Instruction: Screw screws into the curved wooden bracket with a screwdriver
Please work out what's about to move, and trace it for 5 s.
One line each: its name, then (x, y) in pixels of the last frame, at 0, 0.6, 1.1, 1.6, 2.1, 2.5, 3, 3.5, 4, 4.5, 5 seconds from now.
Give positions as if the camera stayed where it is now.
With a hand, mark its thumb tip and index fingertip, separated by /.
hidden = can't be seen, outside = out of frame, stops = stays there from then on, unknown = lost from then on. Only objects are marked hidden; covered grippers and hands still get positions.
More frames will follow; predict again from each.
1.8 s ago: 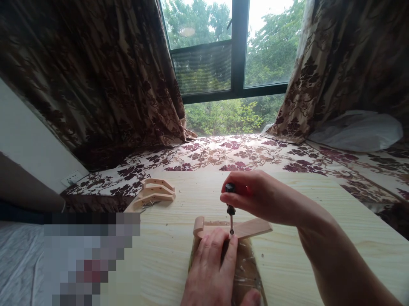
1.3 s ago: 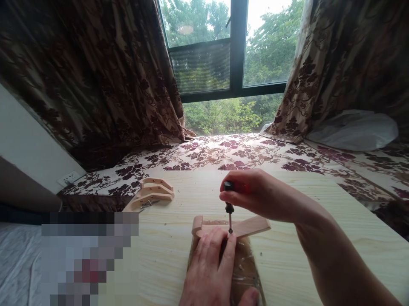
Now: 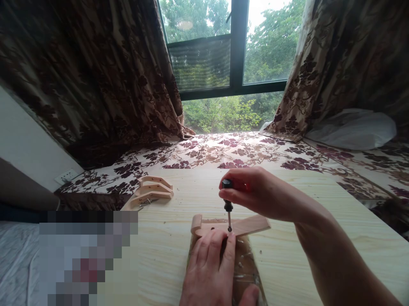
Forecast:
right hand: (223, 195)/(227, 201) (222, 197)/(223, 201) (223, 200)/(221, 200) (223, 205)/(221, 206) (219, 200)/(226, 205) (221, 205)/(221, 208) (224, 202)/(224, 205) (222, 198)/(225, 203) (221, 194)/(227, 200) stops

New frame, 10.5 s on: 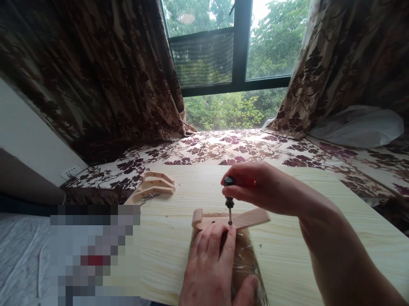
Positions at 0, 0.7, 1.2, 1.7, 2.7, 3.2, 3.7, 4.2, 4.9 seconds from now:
right hand: (225, 193)/(227, 195) (225, 195)/(225, 196) (227, 196)/(224, 198) (224, 195)/(226, 200) (224, 202)/(222, 203) (223, 197)/(225, 200) (224, 199)/(223, 199) (226, 197)/(226, 200) (227, 197)/(228, 200)

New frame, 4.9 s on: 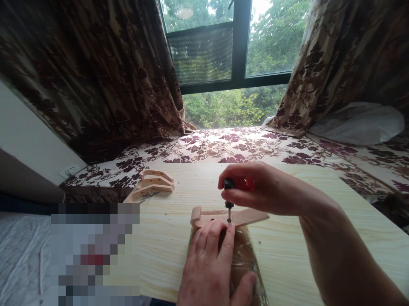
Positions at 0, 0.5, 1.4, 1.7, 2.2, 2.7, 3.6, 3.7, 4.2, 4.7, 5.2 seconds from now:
right hand: (225, 195)/(226, 197) (226, 198)/(222, 198) (225, 189)/(226, 193) (224, 199)/(218, 197) (224, 192)/(224, 195) (225, 188)/(224, 191) (225, 185)/(229, 188) (225, 189)/(222, 190) (224, 190)/(224, 190) (222, 189)/(224, 193) (222, 188)/(231, 190)

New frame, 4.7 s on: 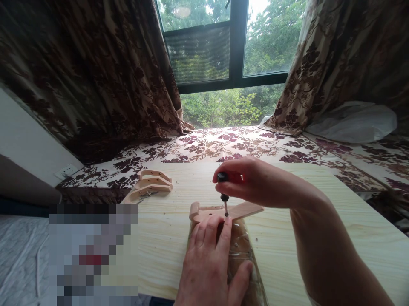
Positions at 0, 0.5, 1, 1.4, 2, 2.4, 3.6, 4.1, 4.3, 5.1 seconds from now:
right hand: (219, 188)/(221, 191) (219, 187)/(228, 188) (219, 182)/(229, 185) (217, 186)/(223, 190) (218, 184)/(228, 188) (219, 187)/(221, 189) (219, 181)/(229, 186) (220, 186)/(221, 189) (222, 188)/(221, 190) (219, 190)/(224, 193)

